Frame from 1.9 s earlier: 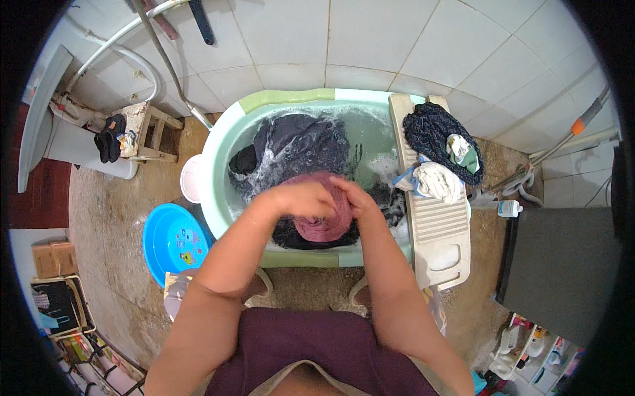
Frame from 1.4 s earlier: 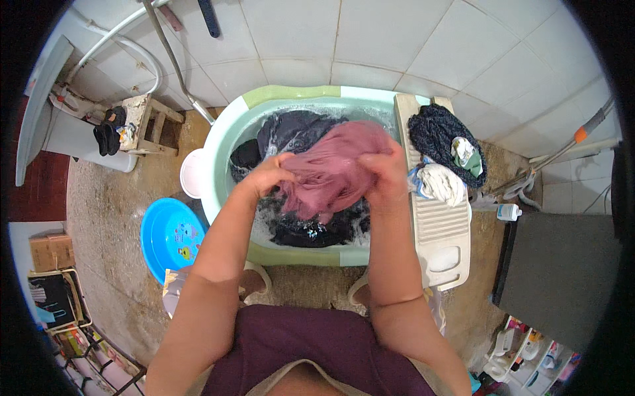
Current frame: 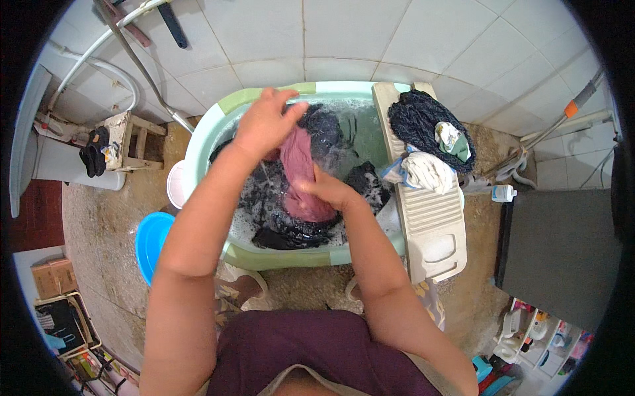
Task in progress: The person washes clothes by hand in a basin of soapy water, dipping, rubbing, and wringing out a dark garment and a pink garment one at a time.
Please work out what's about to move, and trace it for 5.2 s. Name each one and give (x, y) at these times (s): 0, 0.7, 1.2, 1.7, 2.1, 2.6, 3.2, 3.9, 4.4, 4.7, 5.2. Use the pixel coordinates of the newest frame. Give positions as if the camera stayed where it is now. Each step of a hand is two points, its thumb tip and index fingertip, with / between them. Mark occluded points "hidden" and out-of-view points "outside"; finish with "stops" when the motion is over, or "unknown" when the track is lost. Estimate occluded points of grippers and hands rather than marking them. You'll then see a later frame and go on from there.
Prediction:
pink garment: (300, 173) (301, 186) (318, 195) (308, 171) (297, 156) (301, 190) (295, 166) (326, 170) (316, 171) (294, 188) (295, 190)
left hand: (300, 108)/(292, 98) (283, 196)/(284, 186) (285, 174)/(278, 169) (271, 157)/(273, 151) (235, 121)/(237, 116) (277, 198)/(278, 190) (284, 187)/(284, 167) (326, 157)/(327, 141) (346, 186)/(342, 179) (284, 133)/(285, 137) (276, 201)/(278, 190)
right hand: (299, 180)/(293, 165) (319, 192)/(326, 171) (316, 180)/(311, 166) (325, 182)/(310, 144) (333, 153)/(330, 149) (315, 189)/(321, 165) (294, 166)/(286, 150) (367, 137)/(327, 127) (328, 144)/(315, 146) (304, 153)/(300, 155) (316, 192)/(322, 169)

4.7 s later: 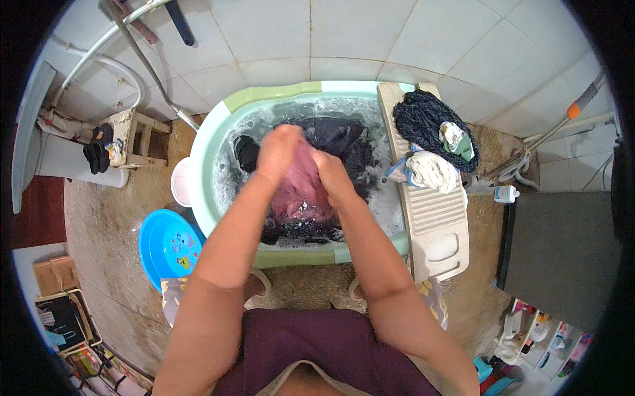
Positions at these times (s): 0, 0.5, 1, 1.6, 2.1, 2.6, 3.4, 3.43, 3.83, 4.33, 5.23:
pink garment: (301, 186) (301, 189) (311, 195) (215, 127) (298, 165) (302, 185) (335, 184) (339, 193) (269, 172) (291, 199) (331, 181)
left hand: (292, 131)/(292, 135) (282, 199)/(284, 188) (274, 191)/(273, 185) (228, 165)/(228, 149) (238, 164)/(236, 146) (266, 183)/(264, 154) (324, 234)/(313, 191) (329, 243)/(320, 200) (209, 137)/(220, 129) (239, 152)/(279, 140) (252, 130)/(268, 126)
right hand: (311, 151)/(307, 153) (322, 191)/(328, 168) (321, 185)/(323, 176) outside (298, 155)/(299, 144) (303, 186)/(307, 178) (326, 176)/(298, 188) (325, 177)/(295, 185) (316, 169)/(301, 164) (333, 181)/(295, 185) (348, 176)/(324, 173)

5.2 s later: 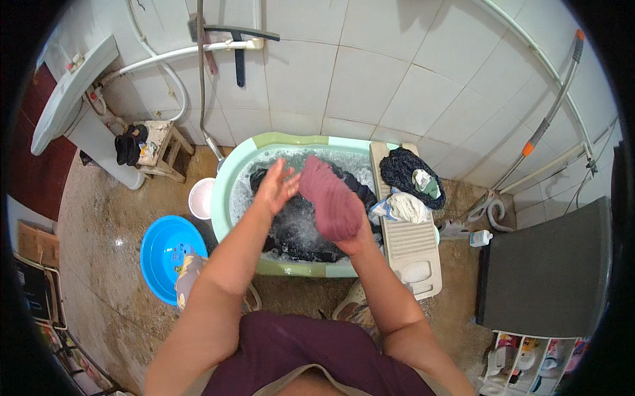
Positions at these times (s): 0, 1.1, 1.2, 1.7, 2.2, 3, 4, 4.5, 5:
pink garment: (332, 201) (306, 224) (308, 227) (323, 215) (309, 188) (282, 226) (293, 243) (296, 259) (342, 230)
left hand: (280, 160)/(288, 163) (319, 199)/(315, 189) (315, 195)/(315, 189) (328, 223)/(326, 213) (289, 181)/(284, 176) (302, 186)/(302, 192) (316, 228)/(311, 230) (318, 247)/(312, 246) (322, 213)/(325, 221)
right hand: (344, 197)/(327, 196) (298, 240)/(310, 228) (304, 238)/(311, 230) (355, 211)/(320, 210) (346, 188)/(344, 171) (292, 251)/(281, 216) (269, 285)/(266, 276) (269, 293)/(269, 287) (357, 217)/(369, 197)

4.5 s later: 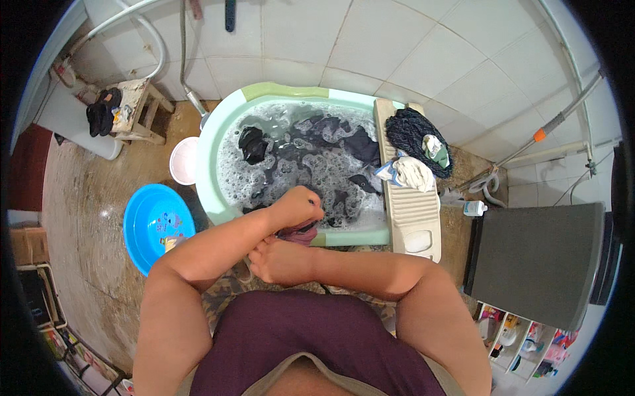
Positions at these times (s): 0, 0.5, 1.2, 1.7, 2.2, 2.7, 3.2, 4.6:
pink garment: (298, 233) (351, 200) (429, 148) stops
black garment: hidden hidden hidden (285, 203) (265, 176) (273, 196) (292, 177) (324, 163)
left hand: (321, 217)/(313, 215) (325, 178)/(326, 185) (401, 168)/(408, 141) (266, 162)/(258, 145) (268, 194)/(261, 191) (270, 201)/(266, 197) (288, 124)/(277, 136) (278, 154)/(308, 161)
right hand: (268, 271)/(267, 264) (368, 185)/(381, 162) (426, 163)/(441, 144) (422, 142)/(427, 124) (298, 215)/(299, 202) (315, 211)/(322, 212) (315, 176)/(320, 160) (368, 123)/(340, 122)

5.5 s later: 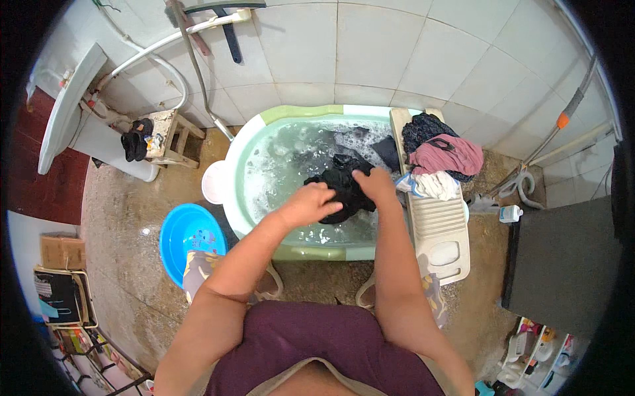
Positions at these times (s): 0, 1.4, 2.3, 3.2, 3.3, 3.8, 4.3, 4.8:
black garment: (344, 188) (331, 211) (343, 133) (350, 197) (340, 205) (338, 210) (327, 212) (325, 187)
left hand: (337, 207)/(324, 204) (311, 197)/(313, 188) (357, 61)/(322, 71) (358, 195)/(353, 184) (343, 176)/(337, 172) (302, 216)/(312, 196) (300, 187)/(299, 181) (306, 178)/(313, 166)
right hand: (357, 175)/(374, 178) (339, 193)/(343, 192) (365, 145)/(328, 146) (334, 169)/(332, 171) (332, 178)/(333, 179) (330, 222)/(332, 193) (326, 191)/(334, 193) (364, 167)/(334, 163)

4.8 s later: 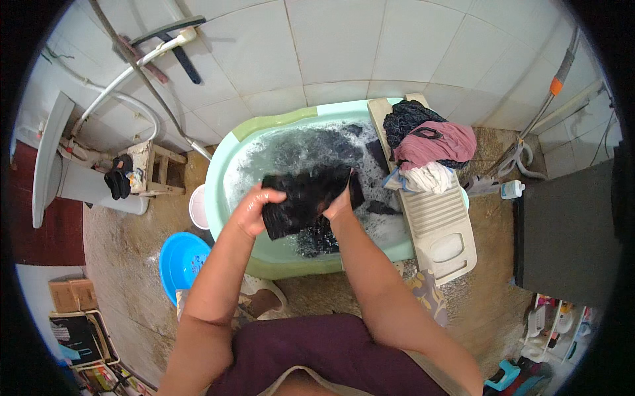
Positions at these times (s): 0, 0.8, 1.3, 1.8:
black garment: (308, 200) (308, 200) (330, 193) (291, 198)
left hand: (282, 197)/(289, 180) (285, 160)/(289, 157) (347, 225)/(347, 200) (270, 168)/(270, 170)
right hand: (348, 169)/(315, 170) (317, 194)/(306, 206) (341, 166)/(327, 166) (295, 192)/(298, 197)

